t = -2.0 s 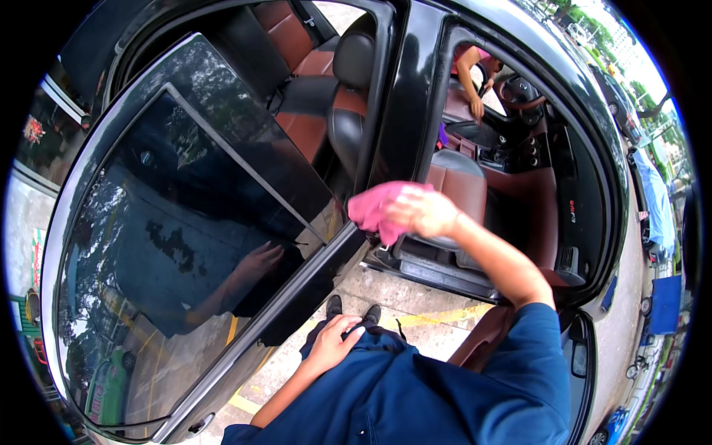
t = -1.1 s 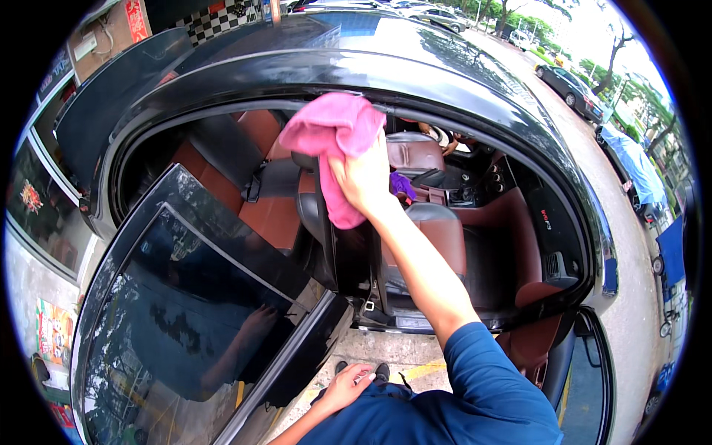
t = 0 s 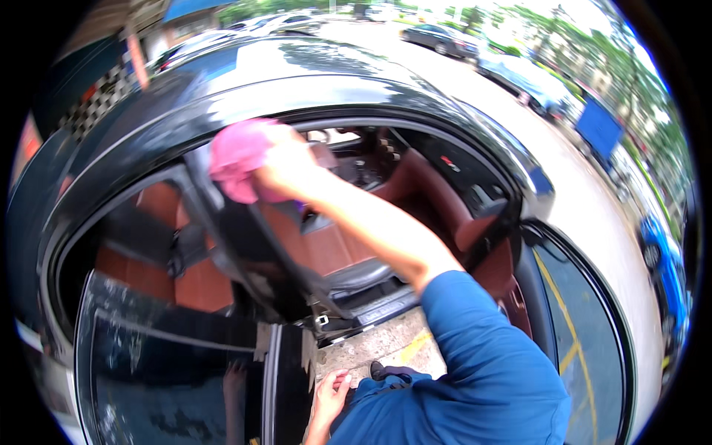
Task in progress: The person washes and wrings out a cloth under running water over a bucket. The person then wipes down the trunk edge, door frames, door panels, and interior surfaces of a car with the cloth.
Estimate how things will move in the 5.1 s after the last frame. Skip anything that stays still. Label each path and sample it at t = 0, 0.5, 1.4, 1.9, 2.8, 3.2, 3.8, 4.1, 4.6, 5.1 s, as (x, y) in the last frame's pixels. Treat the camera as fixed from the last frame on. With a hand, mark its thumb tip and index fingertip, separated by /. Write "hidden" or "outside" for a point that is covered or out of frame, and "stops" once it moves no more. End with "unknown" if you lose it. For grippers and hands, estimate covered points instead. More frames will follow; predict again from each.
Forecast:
pink cloth: (243, 158) (473, 155) (514, 226) (496, 245) (477, 251) (492, 247) (438, 278) (353, 321) (436, 276) (456, 260)
left hand: (350, 379)/(345, 372) (387, 357)/(382, 353) (429, 332)/(424, 333) (435, 329)/(429, 332) (400, 351)/(396, 354) (378, 357)/(374, 353) (372, 374)/(363, 368) (382, 378)/(373, 374) stops
right hand: (249, 162)/(241, 156) (469, 157)/(469, 153) (506, 227)/(515, 228) (495, 244)/(503, 241) (465, 255)/(475, 254) (477, 252)/(487, 244) (428, 287)/(432, 281) (357, 334)/(355, 326) (429, 287)/(440, 279) (462, 267)/(461, 257)

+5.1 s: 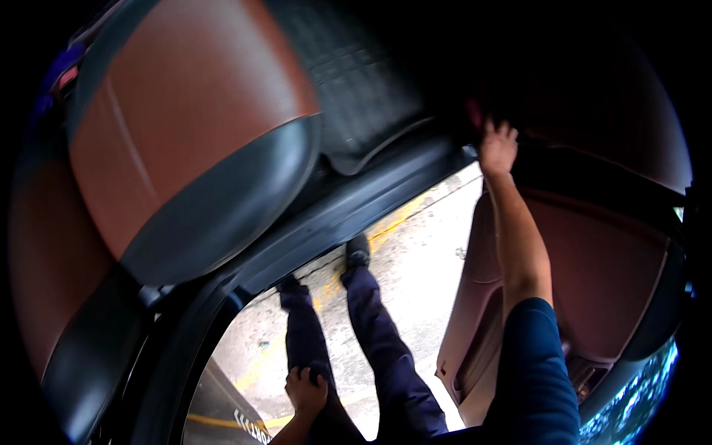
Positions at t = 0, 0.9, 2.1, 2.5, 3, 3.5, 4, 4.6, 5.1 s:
pink cloth: (476, 115) (245, 285) (257, 279) (227, 324) (484, 169) (381, 231) (223, 370) (374, 339) (506, 135)
left hand: (320, 378)/(307, 369) (329, 374)/(314, 362) (339, 384)/(325, 376) (332, 385)/(320, 378) (319, 390)/(307, 383) (332, 391)/(320, 383) (338, 389)/(325, 382) (365, 348)/(367, 328) (328, 349)/(320, 346)
right hand: (487, 139)/(489, 114) (275, 295)/(255, 280) (242, 309)/(247, 293) (239, 334)/(224, 326) (470, 171)/(484, 164) (371, 234)/(386, 218) (224, 371)/(210, 355) (364, 375)/(363, 352) (493, 122)/(489, 104)

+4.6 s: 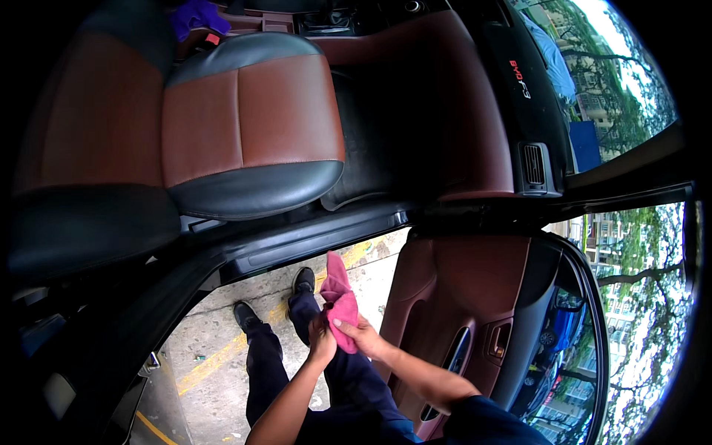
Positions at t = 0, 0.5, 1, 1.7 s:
pink cloth: (340, 305) (427, 208) (400, 86) (414, 115)
left hand: (331, 317)/(329, 309) (291, 332)/(284, 329) (290, 354)/(282, 350) (295, 354)/(286, 352)
right hand: (337, 323)/(334, 311) (421, 200)/(420, 189) (409, 91)/(407, 84) (417, 118)/(416, 110)

